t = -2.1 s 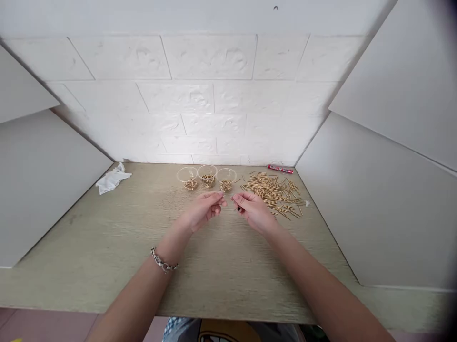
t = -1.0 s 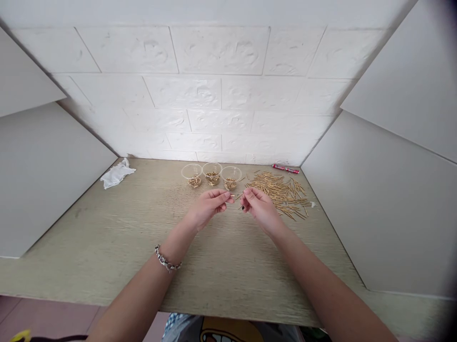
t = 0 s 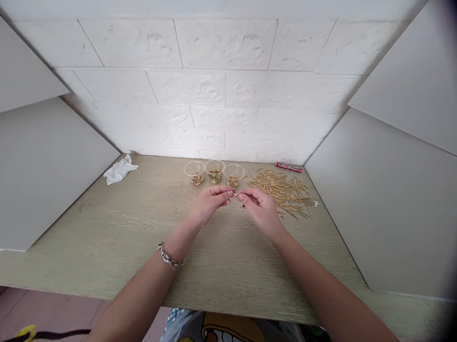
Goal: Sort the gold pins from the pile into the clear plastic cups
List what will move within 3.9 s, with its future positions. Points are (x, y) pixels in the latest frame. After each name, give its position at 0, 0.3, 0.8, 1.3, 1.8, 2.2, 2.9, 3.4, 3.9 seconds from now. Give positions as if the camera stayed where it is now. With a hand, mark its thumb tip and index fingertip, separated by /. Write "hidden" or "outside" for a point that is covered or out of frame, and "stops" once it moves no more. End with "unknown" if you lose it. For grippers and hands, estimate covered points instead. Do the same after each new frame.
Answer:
gold pin: (236, 195) (235, 197) (238, 197) (237, 195) (236, 196) (233, 193) (206, 173) (206, 174) (238, 194)
left hand: (236, 194)/(236, 191) (237, 194)/(237, 191) (240, 197)/(239, 190) (237, 195)/(238, 196) (239, 195)/(241, 201) (235, 192)/(234, 193) (206, 173)/(206, 173) (207, 173)/(206, 174) (240, 196)/(240, 196)
right hand: (239, 196)/(235, 196) (238, 198)/(234, 198) (241, 195)/(238, 198) (239, 195)/(236, 203) (238, 194)/(235, 207) (258, 166)/(249, 177) (213, 174)/(214, 166) (214, 162)/(216, 167) (241, 193)/(239, 194)

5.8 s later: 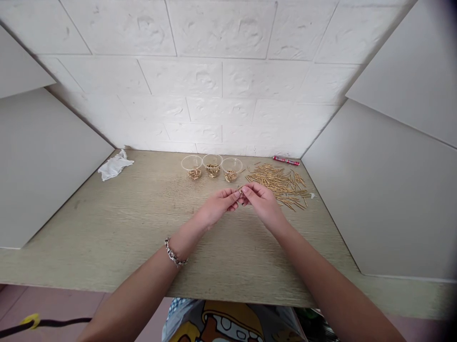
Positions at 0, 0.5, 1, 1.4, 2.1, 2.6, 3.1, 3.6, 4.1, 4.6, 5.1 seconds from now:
left hand: (245, 193)/(244, 202) (240, 193)/(241, 201) (238, 195)/(239, 197) (238, 190)/(237, 198) stops

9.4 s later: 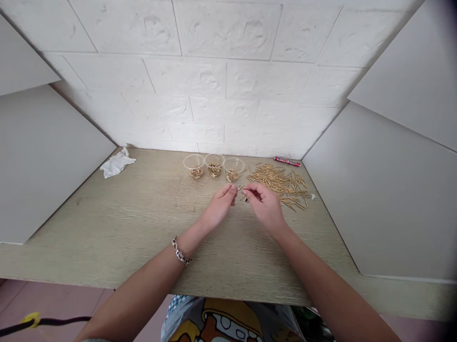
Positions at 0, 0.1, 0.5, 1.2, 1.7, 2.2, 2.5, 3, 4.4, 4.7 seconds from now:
right hand: (244, 192)/(243, 191) (244, 192)/(242, 191) (245, 192)/(242, 191) (246, 194)/(241, 194) (245, 194)/(240, 195) (244, 194)/(240, 194) (243, 194)/(239, 194) (245, 195)/(240, 194) (248, 189)/(247, 195) (247, 185)/(250, 201)

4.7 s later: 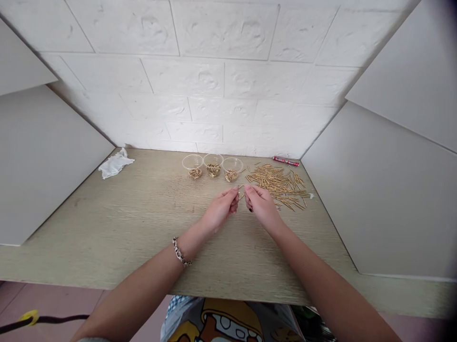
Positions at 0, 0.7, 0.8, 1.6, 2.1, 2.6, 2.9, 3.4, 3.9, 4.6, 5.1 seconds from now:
right hand: (245, 185)/(249, 201) (244, 185)/(244, 202) (244, 185)/(244, 203) (242, 187)/(243, 203) (243, 186)/(246, 202) (243, 187)/(246, 203) (243, 187)/(244, 203) (243, 188)/(242, 202) (241, 189)/(240, 203) (244, 186)/(244, 203) (245, 186)/(245, 203)

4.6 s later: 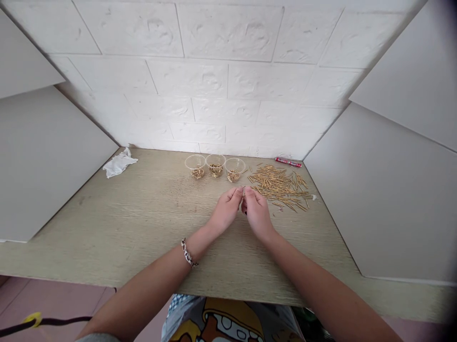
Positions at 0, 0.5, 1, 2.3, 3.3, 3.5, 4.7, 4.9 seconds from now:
left hand: (244, 187)/(242, 204) (243, 185)/(240, 203) (244, 185)/(243, 203) (242, 189)/(239, 203) (244, 187)/(239, 201) (242, 186)/(240, 200) (241, 190)/(241, 194) (241, 190)/(241, 194)
right hand: (247, 186)/(246, 203) (248, 187)/(247, 203) (247, 186)/(246, 204) (246, 188)/(245, 203) (242, 196)/(240, 196) (244, 194)/(243, 194) stops

